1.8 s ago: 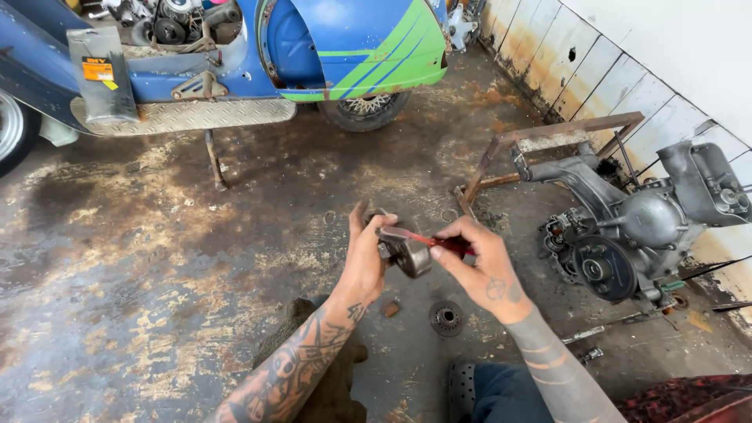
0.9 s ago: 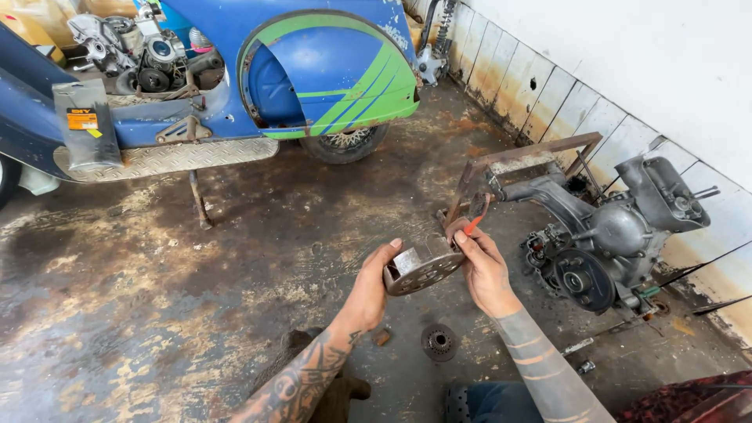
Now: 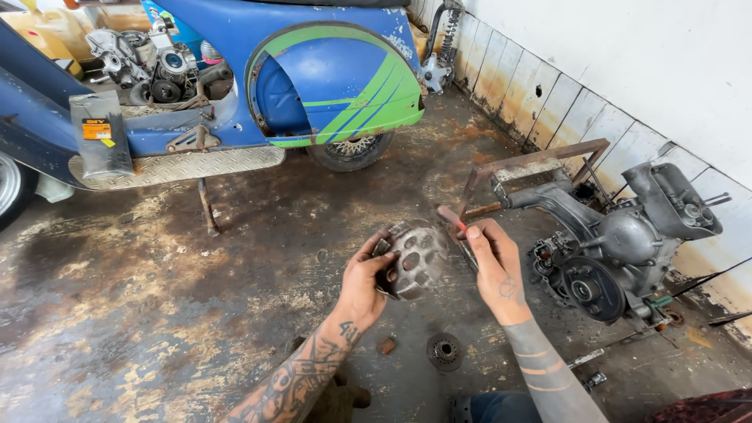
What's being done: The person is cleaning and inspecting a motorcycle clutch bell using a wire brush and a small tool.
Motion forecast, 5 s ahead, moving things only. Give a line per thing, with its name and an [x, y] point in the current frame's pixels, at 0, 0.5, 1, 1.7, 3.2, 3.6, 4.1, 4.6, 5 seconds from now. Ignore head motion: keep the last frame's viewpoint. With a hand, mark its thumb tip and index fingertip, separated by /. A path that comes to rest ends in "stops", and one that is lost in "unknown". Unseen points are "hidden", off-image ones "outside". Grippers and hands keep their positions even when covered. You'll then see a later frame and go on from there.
perforated metal clutch bell: [410, 261] [388, 245] [388, 244] [386, 248] [384, 247] [385, 249] [385, 249] [389, 253] [393, 254]
red-handled wire brush: [462, 227] [437, 250] [436, 255] [440, 260] [448, 256] [438, 268] [448, 254] [438, 267] [451, 254]
left hand: [392, 257]/[388, 229] [374, 252]/[373, 229] [373, 249]/[369, 227] [369, 244]/[372, 226] [360, 245]/[362, 225] [363, 245]/[364, 225] [364, 244]/[365, 221] [372, 250]/[373, 224] [372, 252]/[374, 226]
right hand: [472, 228]/[459, 241] [442, 248]/[449, 253] [442, 250]/[452, 255] [449, 246]/[453, 259] [457, 243]/[459, 262] [447, 253]/[452, 271] [458, 242]/[461, 263] [446, 254]/[453, 272] [462, 243]/[463, 258]

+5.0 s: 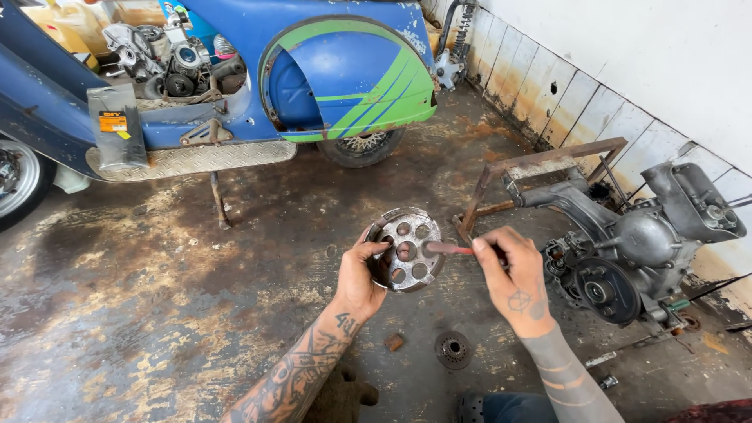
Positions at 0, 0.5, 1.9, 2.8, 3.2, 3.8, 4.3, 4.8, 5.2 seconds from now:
perforated metal clutch bell: [404, 249] [416, 258] [438, 248] [393, 236] [403, 242] [405, 242] [399, 240] [414, 249] [424, 258]
red-handled wire brush: [464, 250] [454, 260] [487, 237] [451, 256] [445, 268] [445, 261] [447, 249] [437, 259] [436, 255]
left hand: [383, 247]/[386, 220] [395, 248]/[399, 222] [428, 250]/[441, 227] [364, 218]/[390, 210] [388, 229]/[407, 224] [384, 225]/[410, 218] [360, 209]/[404, 219] [374, 214]/[416, 219] [388, 227]/[425, 232]
right hand: [476, 239]/[477, 254] [465, 247]/[473, 259] [459, 236]/[461, 244] [458, 268]/[462, 261] [451, 265]/[460, 275] [453, 265]/[458, 257] [456, 254]/[466, 249] [447, 264]/[453, 259] [450, 257]/[454, 254]

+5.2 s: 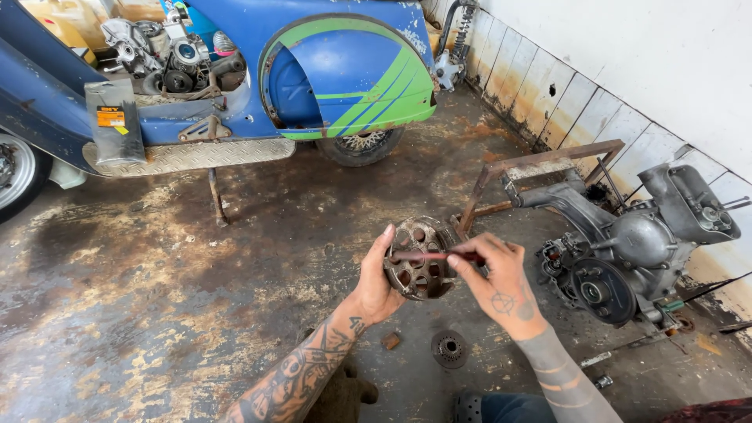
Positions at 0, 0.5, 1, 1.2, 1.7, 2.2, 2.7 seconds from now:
red-handled wire brush: [434, 256] [441, 249] [454, 241] [444, 250] [451, 239] [446, 241] [440, 242]
right hand: [448, 258]/[451, 255] [450, 258]/[457, 250] [463, 248]/[471, 244] [453, 258]/[461, 252] [462, 244]/[468, 241] [458, 248]/[465, 243] [452, 251]/[457, 245]

